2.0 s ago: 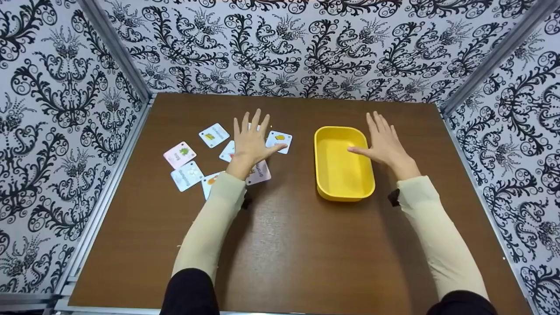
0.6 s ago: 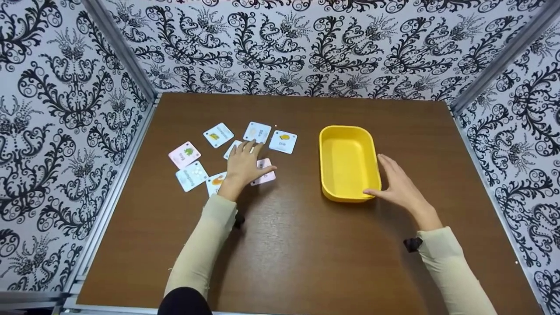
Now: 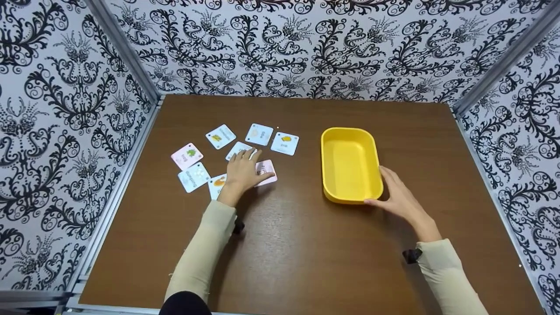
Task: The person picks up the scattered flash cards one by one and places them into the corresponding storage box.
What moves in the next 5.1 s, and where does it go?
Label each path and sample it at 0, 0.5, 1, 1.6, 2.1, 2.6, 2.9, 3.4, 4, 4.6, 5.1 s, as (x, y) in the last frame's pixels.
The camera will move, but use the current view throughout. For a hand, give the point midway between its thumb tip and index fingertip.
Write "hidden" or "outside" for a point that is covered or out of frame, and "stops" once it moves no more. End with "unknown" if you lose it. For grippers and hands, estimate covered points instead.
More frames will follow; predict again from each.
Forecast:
left hand: (269, 164) (267, 166) (265, 171) (261, 176) (260, 177) (261, 177) (261, 176) (257, 167) (255, 165) (259, 165) (260, 164)

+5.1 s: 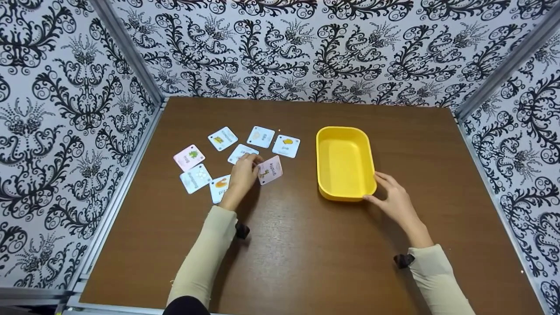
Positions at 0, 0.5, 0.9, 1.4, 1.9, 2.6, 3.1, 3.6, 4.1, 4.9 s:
pink giraffe flash card: (270, 171) (274, 169) (281, 165) (294, 159) (311, 157) (329, 159) (339, 164) (344, 169) (345, 176) (346, 183)
left hand: (262, 166) (266, 164) (272, 160) (283, 156) (301, 154) (321, 154) (332, 158) (338, 164) (343, 169) (342, 170)

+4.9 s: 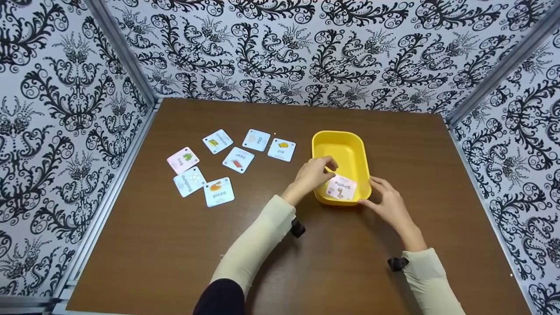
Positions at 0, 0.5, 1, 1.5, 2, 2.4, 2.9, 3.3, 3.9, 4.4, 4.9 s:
left hand: (337, 174) (322, 171) (294, 168) (264, 171) (237, 176) (225, 178) (223, 187) (223, 187) (222, 186) (219, 181) (223, 179)

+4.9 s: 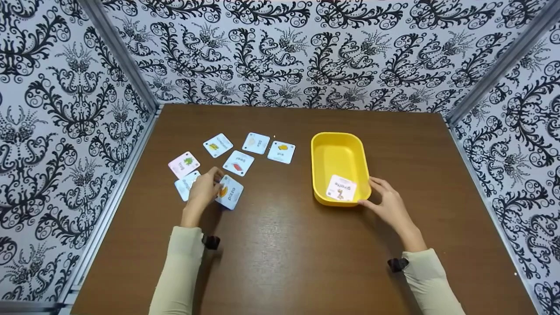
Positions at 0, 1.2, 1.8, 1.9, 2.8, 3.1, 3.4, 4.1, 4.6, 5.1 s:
light blue pizza flash card: (228, 192) (247, 183) (261, 174) (264, 173) (292, 168) (299, 168) (309, 169) (324, 175) (335, 181) (343, 186)
left hand: (223, 183) (241, 175) (255, 167) (258, 166) (285, 162) (293, 161) (304, 163) (320, 168) (333, 173) (342, 178)

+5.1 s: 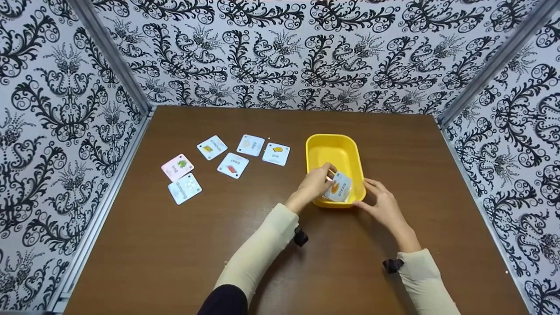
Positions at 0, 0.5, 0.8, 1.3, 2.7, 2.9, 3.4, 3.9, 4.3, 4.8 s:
left hand: (336, 180) (340, 183) (340, 183) (339, 183) (336, 180) (337, 180) (331, 175) (312, 169) (293, 166) (259, 165)

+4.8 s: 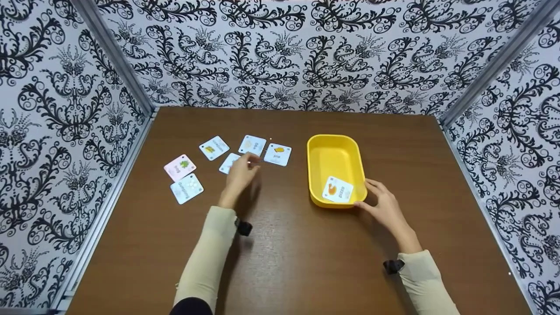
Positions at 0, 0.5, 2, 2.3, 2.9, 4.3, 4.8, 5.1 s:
light blue dumpling flash card: (187, 188) (187, 188) (188, 188) (188, 188) (193, 192) (234, 175) (247, 171) (258, 169)
left hand: (261, 165) (228, 169) (189, 189) (186, 189) (183, 188) (225, 173) (239, 169) (250, 166)

